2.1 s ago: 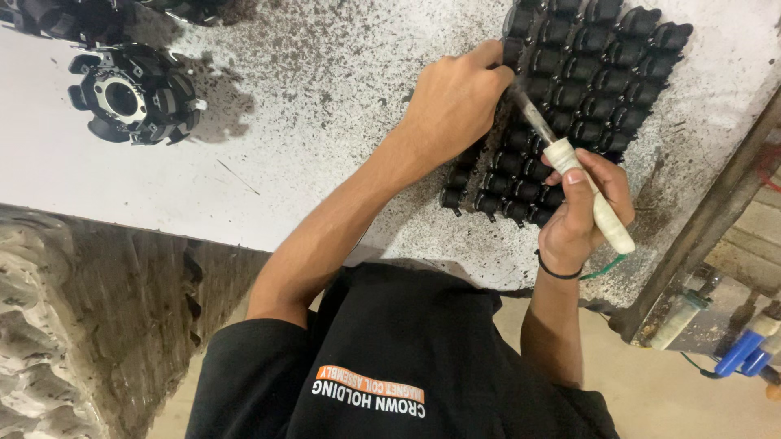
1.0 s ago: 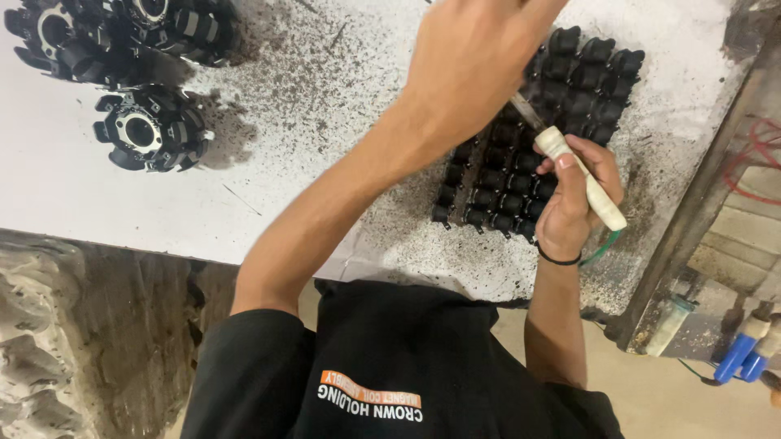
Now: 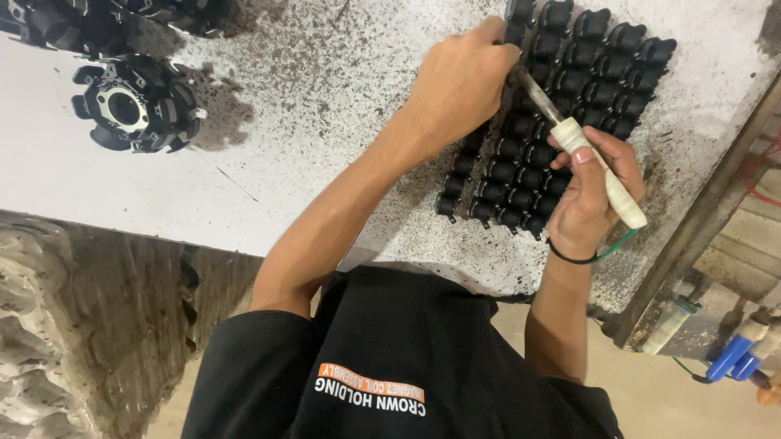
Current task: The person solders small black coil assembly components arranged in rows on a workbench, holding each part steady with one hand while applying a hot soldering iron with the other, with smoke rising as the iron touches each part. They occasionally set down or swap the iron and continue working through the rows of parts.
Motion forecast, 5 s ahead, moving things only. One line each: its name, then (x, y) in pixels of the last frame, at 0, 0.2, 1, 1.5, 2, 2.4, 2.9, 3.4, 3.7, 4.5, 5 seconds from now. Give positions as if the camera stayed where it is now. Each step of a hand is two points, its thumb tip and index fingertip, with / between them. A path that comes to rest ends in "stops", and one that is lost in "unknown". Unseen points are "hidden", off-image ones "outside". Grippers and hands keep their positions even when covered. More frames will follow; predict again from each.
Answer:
white-handled soldering iron: (577, 146) (581, 145) (579, 146) (576, 146) (577, 144) (596, 124) (586, 120) (589, 116) (585, 117) (586, 117) (611, 86)
left hand: (496, 70)/(502, 63) (497, 73)/(500, 67) (494, 70)/(501, 67) (494, 73)/(501, 67) (495, 70)/(505, 55) outside (493, 50)/(507, 41) (502, 44)/(502, 42) (502, 45)/(502, 43) (503, 39)/(510, 32) outside
right hand: (588, 149)/(591, 131) (593, 146)/(594, 130) (592, 148)/(594, 131) (587, 152)/(590, 134) (584, 150)/(589, 133) (610, 129)/(612, 115) (596, 121)/(599, 106) (602, 117)/(601, 104) (599, 119)/(599, 106) (596, 122)/(599, 105) (625, 87)/(626, 71)

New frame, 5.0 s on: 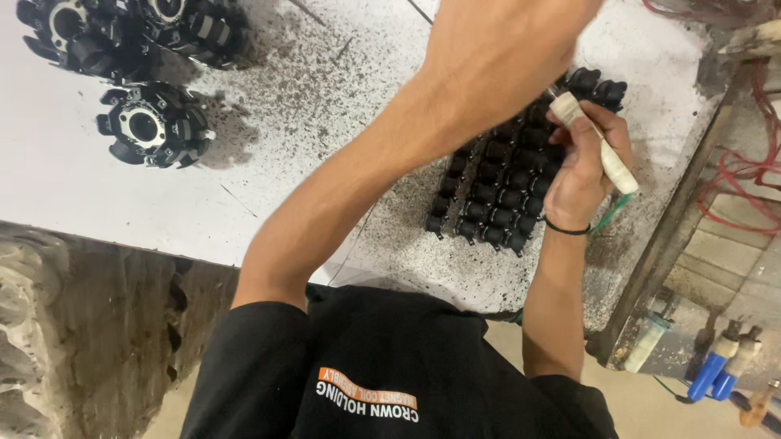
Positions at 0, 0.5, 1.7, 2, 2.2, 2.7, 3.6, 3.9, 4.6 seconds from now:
white-handled soldering iron: (574, 118) (566, 119) (568, 120) (566, 121) (570, 119) (740, 419) (693, 338) stops
blue-handled soldering iron: hidden hidden hidden hidden hidden (769, 364) (739, 355) (698, 410) (581, 311)
thin piece of solder wire: hidden hidden hidden hidden hidden hidden (596, 389) (594, 360) (589, 347)
left hand: (546, 16)/(567, 7) (487, 55)/(494, 53) (492, 49)/(497, 49) (493, 51)/(497, 49) (498, 49)/(501, 44) outside (590, 382)/(595, 383) (588, 361)/(594, 361) (574, 342)/(583, 338)
right hand: (584, 118)/(585, 106) (575, 119)/(575, 108) (576, 120)/(577, 109) (578, 120)/(578, 108) (585, 121)/(585, 108) (748, 421)/(748, 413) (719, 370)/(740, 378) (670, 419)/(689, 433) (564, 352)/(592, 299)

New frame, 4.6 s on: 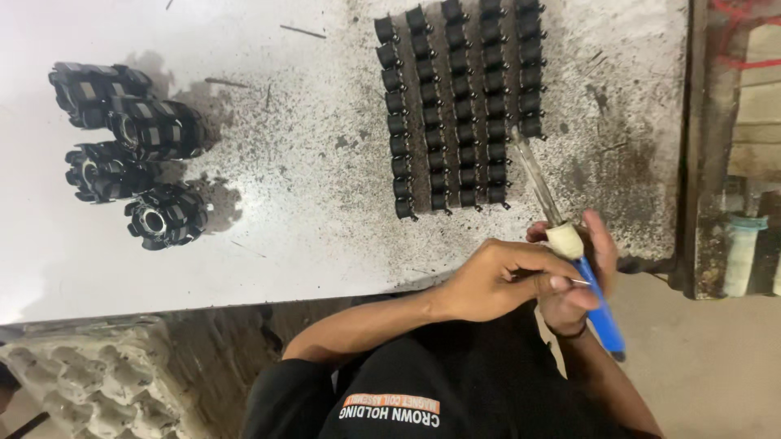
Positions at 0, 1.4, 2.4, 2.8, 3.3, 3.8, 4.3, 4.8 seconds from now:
blue-handled soldering iron: (566, 244) (541, 258) (540, 262) (535, 262) (540, 246) (544, 235) (546, 239) (541, 234)
thin piece of solder wire: (578, 282) (444, 197) (443, 196) (444, 195) (439, 173) (442, 177) (442, 176) hidden
left hand: (558, 281)/(570, 273) (421, 220)/(436, 191) (422, 213)/(435, 192) (427, 216)/(435, 191) (412, 191)/(433, 161) (424, 204)/(435, 174) (424, 193)/(435, 175) (421, 193)/(432, 174)
right hand: (553, 294)/(582, 226) (530, 253)/(525, 244) (524, 256)/(530, 243) (518, 255)/(525, 243) (520, 237)/(530, 225) (533, 226)/(532, 218) (534, 233)/(537, 224) (530, 228)/(541, 215)

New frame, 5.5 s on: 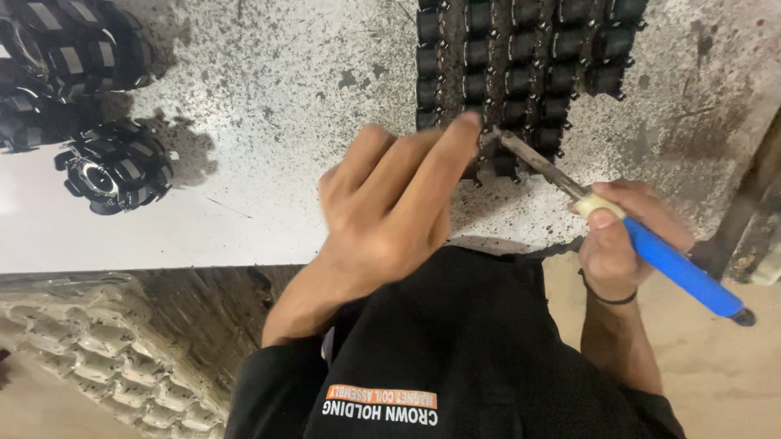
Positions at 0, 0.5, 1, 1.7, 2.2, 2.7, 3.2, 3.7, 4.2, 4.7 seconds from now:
blue-handled soldering iron: (617, 222) (607, 206) (617, 194) (615, 201) (615, 200) (622, 180) (624, 167) (622, 168) (622, 170) (653, 169)
left hand: (444, 156)/(458, 130) (460, 137)/(478, 112) (468, 134)/(480, 109) (457, 132)/(472, 116) (463, 131)/(475, 108) (447, 101)/(472, 57) (459, 108)/(475, 90) stops
right hand: (612, 218)/(628, 193) (596, 201)/(601, 178) (613, 184)/(599, 171) (615, 194)/(612, 175) (608, 197)/(605, 178) (616, 177)/(627, 152) (619, 157)/(615, 139) (613, 158)/(609, 138) (617, 163)/(617, 139) (649, 164)/(663, 138)

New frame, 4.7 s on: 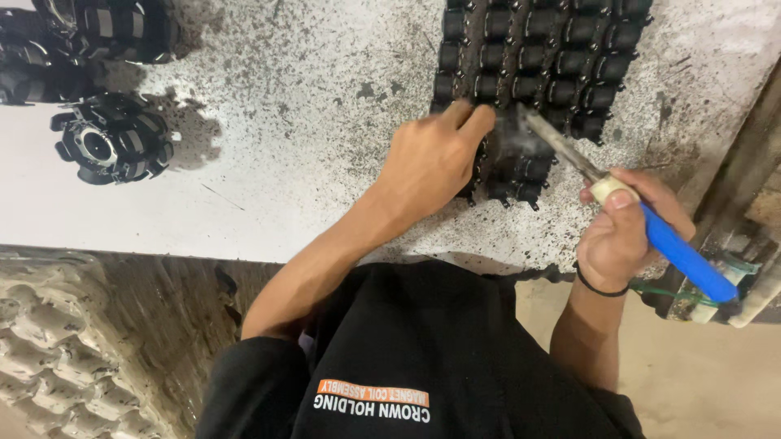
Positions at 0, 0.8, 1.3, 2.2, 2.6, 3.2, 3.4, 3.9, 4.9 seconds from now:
blue-handled soldering iron: (627, 204) (605, 178) (609, 173) (614, 171) (609, 175) (609, 174) (611, 172) (610, 172) (621, 146)
left hand: (475, 130)/(493, 110) (474, 103)/(489, 87) (474, 95)/(491, 82) (476, 100)/(491, 86) (473, 98)/(487, 84) (473, 98)/(487, 82) (473, 98)/(485, 85) (472, 98)/(483, 87) (468, 74)/(496, 49)
right hand: (625, 199)/(636, 179) (598, 171)/(600, 153) (609, 163)/(603, 146) (607, 164)/(605, 145) (600, 169)/(602, 147) (602, 165)/(605, 144) (605, 165)/(606, 144) (603, 169)/(608, 146) (606, 142)/(606, 117)

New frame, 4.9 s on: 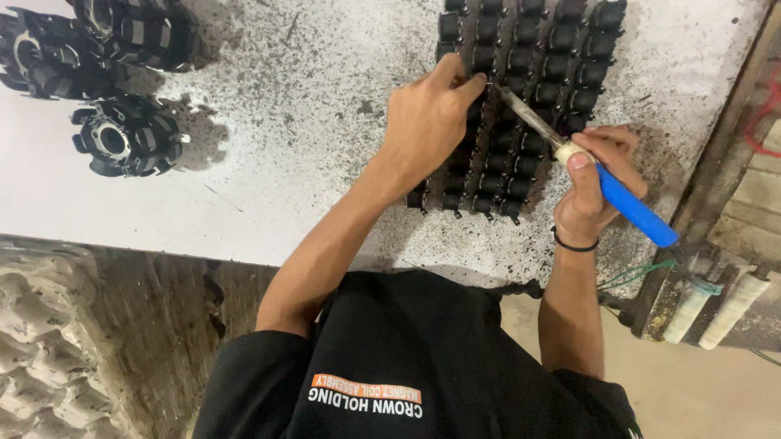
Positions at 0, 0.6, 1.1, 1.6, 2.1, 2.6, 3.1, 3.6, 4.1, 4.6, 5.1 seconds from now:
blue-handled soldering iron: (588, 165) (588, 159) (586, 162) (588, 163) (603, 164) (591, 163) (605, 134) (596, 134) (599, 131) stops
left hand: (457, 97)/(481, 77) (470, 95)/(477, 86) (468, 92)/(477, 87) (468, 94)/(479, 85) (469, 96)/(478, 81) (477, 84)/(479, 78) (493, 7)/outside (477, 64)/(482, 57) (475, 61)/(477, 59) (479, 64)/(478, 62) (472, 65)/(482, 59)
right hand: (575, 160)/(576, 140) (577, 153)/(580, 136) (577, 156)/(581, 139) (579, 156)/(584, 140) (591, 156)/(597, 138) (585, 158)/(589, 138) (598, 126)/(600, 111) (584, 127)/(588, 107) (588, 123)/(589, 107) (591, 122)/(590, 108) (593, 124)/(596, 108)

